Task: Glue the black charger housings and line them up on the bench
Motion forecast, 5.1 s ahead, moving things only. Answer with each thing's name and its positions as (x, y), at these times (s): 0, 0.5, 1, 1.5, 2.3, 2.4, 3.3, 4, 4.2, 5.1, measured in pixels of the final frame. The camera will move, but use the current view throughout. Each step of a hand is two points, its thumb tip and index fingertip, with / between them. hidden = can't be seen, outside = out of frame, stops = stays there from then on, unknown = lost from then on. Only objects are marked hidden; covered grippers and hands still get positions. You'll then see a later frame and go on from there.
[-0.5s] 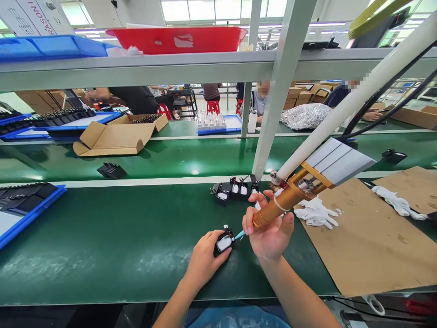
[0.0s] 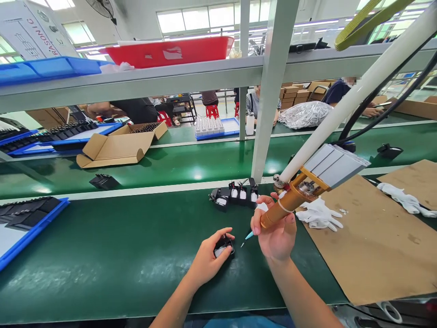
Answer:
orange glue dispenser with blue nozzle: (294, 197) (297, 194) (298, 196) (305, 188) (290, 150) stops
black charger housing: (224, 248) (223, 247) (225, 257) (223, 251) (229, 229) (229, 230) (231, 237) (218, 219) (217, 220) (216, 225)
black charger housing: hidden (286, 162) (286, 162) (286, 162) (286, 162) (286, 162) (286, 162) (218, 167) (213, 170) (211, 197)
left hand: (230, 246)/(234, 229) (226, 250)/(227, 235) (227, 261)/(246, 249) (219, 257)/(228, 236) (225, 231)/(230, 216) (225, 232)/(230, 217) (235, 247)/(237, 225) (224, 223)/(221, 211) (223, 224)/(221, 211) (223, 230)/(223, 213)
right hand: (291, 211)/(273, 198) (292, 210)/(274, 199) (292, 209)/(274, 199) (283, 195)/(295, 184) (239, 225)/(238, 213) (234, 232)/(233, 221) (245, 226)/(230, 222) (218, 166)/(220, 161) (213, 171)/(215, 167) (234, 214)/(230, 213)

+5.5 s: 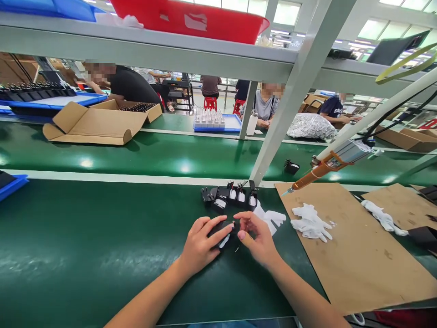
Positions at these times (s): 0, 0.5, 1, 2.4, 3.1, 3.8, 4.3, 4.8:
black charger housing: (223, 237) (218, 233) (219, 237) (222, 239) (214, 220) (217, 222) (188, 199) (186, 201)
black charger housing: (292, 168) (292, 168) (292, 168) (292, 168) (292, 168) (292, 168) (292, 168) (201, 161)
left hand: (219, 237)/(231, 225) (212, 232)/(218, 211) (221, 237)/(223, 218) (224, 241)/(226, 220) (211, 213)/(211, 215) (214, 216)/(210, 220) (189, 200)/(181, 196) (189, 202)/(185, 198)
right hand: (236, 232)/(233, 221) (232, 232)/(229, 224) (228, 234)/(227, 233) (227, 233)/(221, 225) (232, 223)/(224, 215) (223, 236)/(226, 212) (234, 206)/(229, 203) (203, 162)/(206, 157)

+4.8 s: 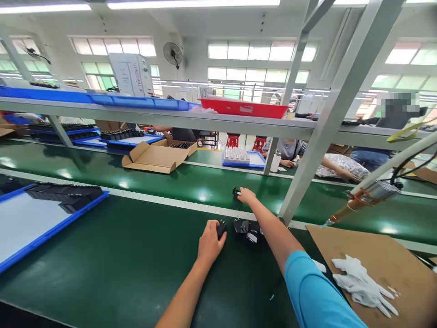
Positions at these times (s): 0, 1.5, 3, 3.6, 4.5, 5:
orange glue dispenser with blue nozzle: (356, 203) (356, 203) (350, 237) (345, 239) (332, 236) (330, 237)
black charger housing: (236, 193) (267, 267) (257, 266) (261, 276) stops
left hand: (222, 231)/(220, 226) (254, 262)/(255, 245) (261, 276)/(262, 256) (264, 285)/(264, 266) stops
right hand: (235, 194)/(236, 190) (260, 286)/(265, 257) (333, 236)/(316, 229) (329, 248)/(310, 241) (320, 247)/(301, 231) (323, 251)/(300, 234)

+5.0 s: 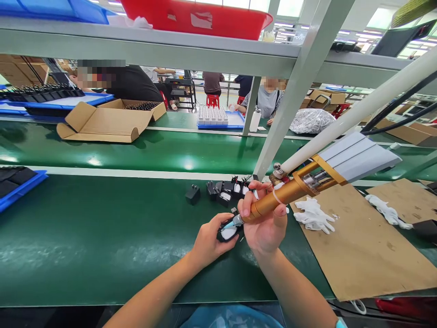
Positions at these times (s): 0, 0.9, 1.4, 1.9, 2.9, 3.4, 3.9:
orange glue dispenser with blue nozzle: (290, 190) (317, 192) (320, 191) (321, 193) (319, 190) stops
black charger housing: (228, 231) (229, 220) (235, 223) (232, 228) (229, 227) (237, 224) (247, 234)
left hand: (234, 236)/(234, 218) (231, 218)/(234, 212) (228, 225)/(236, 206) (231, 226)/(239, 220) (230, 230)/(230, 221) (227, 210)/(228, 210) (225, 220)/(234, 219)
right hand: (283, 204)/(264, 189) (322, 201)/(294, 189) (323, 203)/(293, 194) (320, 202)/(291, 192) (316, 199)/(297, 194) (319, 200)/(296, 192) (320, 201)/(298, 191)

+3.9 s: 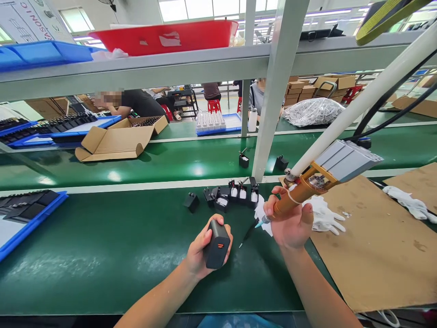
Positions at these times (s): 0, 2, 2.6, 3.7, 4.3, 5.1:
orange glue dispenser with blue nozzle: (300, 191) (297, 193) (297, 191) (283, 198) (281, 202) (277, 204)
black charger housing: (216, 245) (164, 207) stops
black charger housing: (244, 160) hidden (222, 250) (221, 244) (219, 247) (228, 247)
right hand: (309, 202)/(286, 192) (295, 203)/(284, 191) (283, 202)/(280, 189) (267, 216)/(256, 201) (268, 219)/(255, 202) (266, 221)/(249, 207)

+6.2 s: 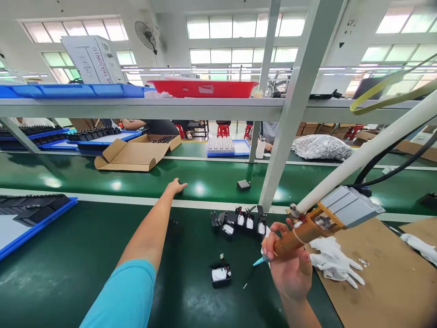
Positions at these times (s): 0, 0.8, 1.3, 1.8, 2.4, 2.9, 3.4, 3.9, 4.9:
black charger housing: (221, 274) (221, 274) (221, 274) (221, 274) (221, 274) (222, 273) (225, 274) (225, 278) (213, 279)
black charger housing: (179, 188) (210, 217) (214, 219) stops
black charger housing: (243, 185) (243, 185) (228, 180) (205, 201) (216, 244) (216, 241) stops
left hand: (185, 185)/(181, 183) (213, 214)/(212, 210) (228, 182)/(225, 179) (206, 209)/(205, 192) (210, 249)/(211, 239) (216, 261)/(220, 260) (228, 269)/(231, 258) (233, 277)/(239, 271) (209, 253)/(219, 253)
right hand: (307, 249)/(287, 229) (307, 245)/(287, 228) (304, 246)/(282, 231) (302, 244)/(287, 228) stops

